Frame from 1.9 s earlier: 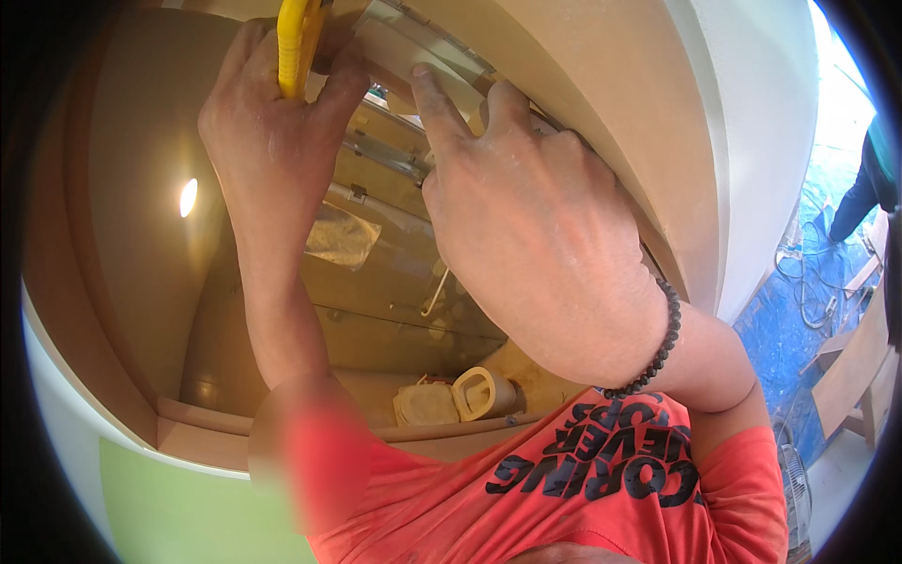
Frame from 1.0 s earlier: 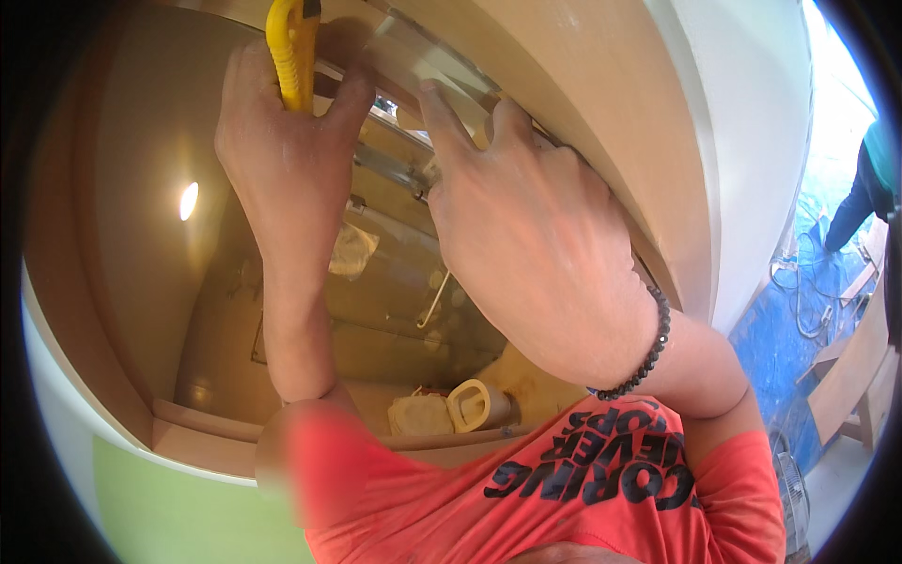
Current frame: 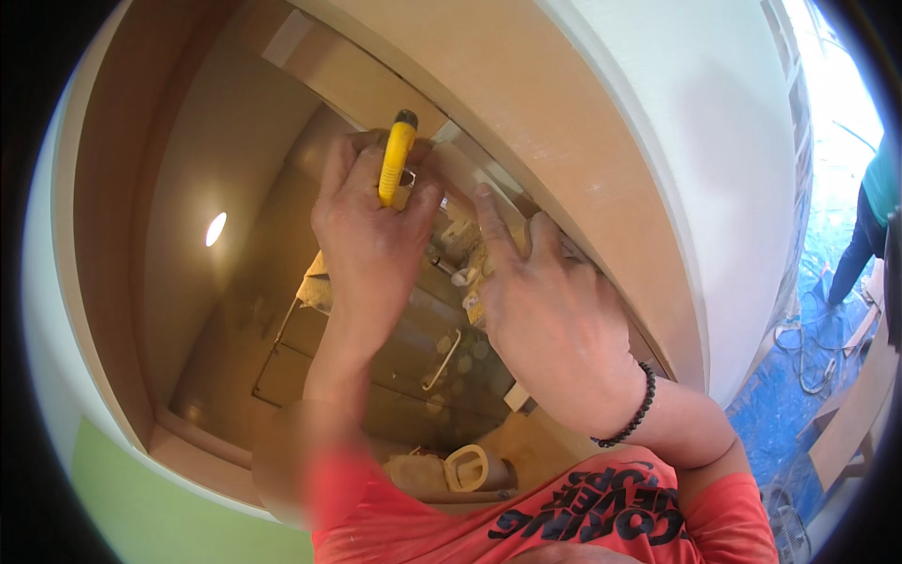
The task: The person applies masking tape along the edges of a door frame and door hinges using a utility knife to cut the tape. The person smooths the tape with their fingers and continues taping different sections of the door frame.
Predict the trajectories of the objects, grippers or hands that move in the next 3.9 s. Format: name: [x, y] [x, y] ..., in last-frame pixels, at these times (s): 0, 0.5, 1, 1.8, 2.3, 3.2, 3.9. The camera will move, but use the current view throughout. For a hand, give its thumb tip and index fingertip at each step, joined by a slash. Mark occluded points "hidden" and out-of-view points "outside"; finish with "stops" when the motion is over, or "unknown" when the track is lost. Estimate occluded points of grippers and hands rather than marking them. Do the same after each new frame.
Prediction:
yellow utility knife: [396, 158] [376, 140] [384, 173] [442, 208] [449, 193] [413, 207] [447, 197]
left hand: [425, 173]/[414, 149] [419, 160]/[407, 137] [397, 173]/[396, 124] [411, 216]/[443, 136] [405, 207]/[444, 132] [405, 200]/[440, 127] [408, 212]/[445, 135]
right hand: [507, 279]/[495, 193] [501, 277]/[491, 192] [502, 271]/[493, 189] [511, 263]/[497, 184] [528, 297]/[503, 226] [561, 299]/[524, 221] [562, 298]/[531, 217]

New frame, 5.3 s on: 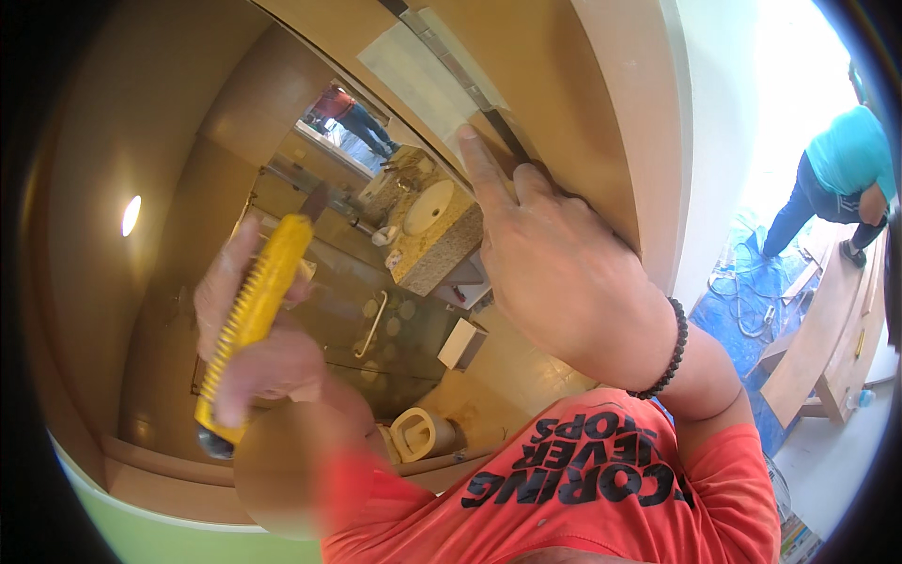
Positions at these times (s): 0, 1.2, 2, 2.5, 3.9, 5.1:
yellow utility knife: [257, 319] [398, 251] [392, 254] [390, 259] [386, 280] [439, 210]
left hand: [207, 379]/[233, 212] [441, 220]/[439, 178] [415, 206]/[440, 170] [413, 223]/[436, 172] [402, 240]/[419, 197] [485, 240]/[502, 190]
right hand: [507, 242]/[487, 147] [501, 244]/[482, 160] [504, 243]/[489, 151] [504, 242]/[490, 150] [507, 250]/[490, 149] [544, 294]/[523, 215]

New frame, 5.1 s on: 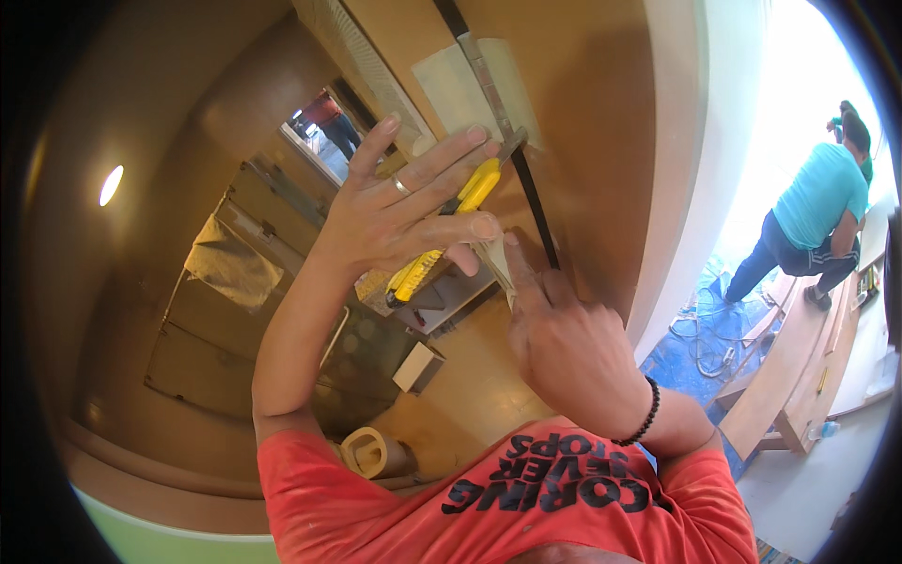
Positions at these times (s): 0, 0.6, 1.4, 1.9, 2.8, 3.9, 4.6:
yellow utility knife: [445, 230] [464, 382] [482, 437] [496, 395] hidden [565, 422] hidden
roll of masking tape: [500, 265] [586, 385] [637, 449] [614, 532] [557, 539] [538, 562] outside
left hand: [480, 264]/[515, 219] [483, 371]/[466, 349] [495, 441]/[491, 443] [498, 404]/[496, 398] [588, 409]/[589, 405] [568, 429]/[573, 426] [629, 500]/[626, 499]
right hand: [530, 320]/[519, 244] [593, 411]/[589, 352] [638, 440]/[636, 439] [609, 531]/[614, 529] [558, 534]/[554, 533] [552, 560]/[542, 562] outside

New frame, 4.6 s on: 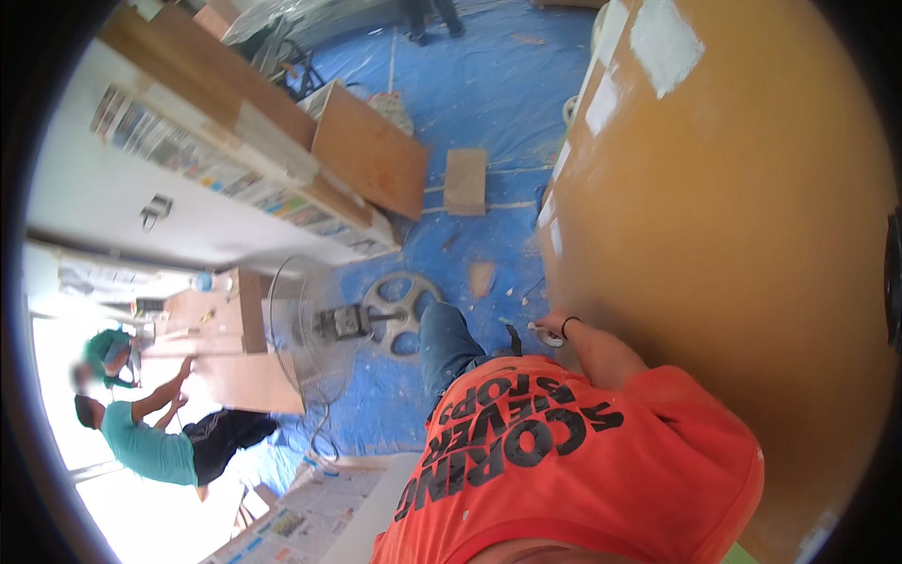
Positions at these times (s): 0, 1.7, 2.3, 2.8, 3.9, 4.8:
yellow utility knife: hidden hidden outside hidden [708, 68] [830, 244]
roll of masking tape: [547, 333] [536, 39] [562, 13] outside [658, 95] [826, 230]
left hand: [425, 414]/[430, 412] [430, 68]/[428, 74] outside [567, 7]/[566, 7] [711, 71]/[709, 72] [824, 220]/[825, 246]
right hand: [529, 324]/[542, 332] [531, 29]/[535, 44] [564, 5]/[561, 16] outside [670, 104]/[662, 101] [825, 226]/[826, 240]

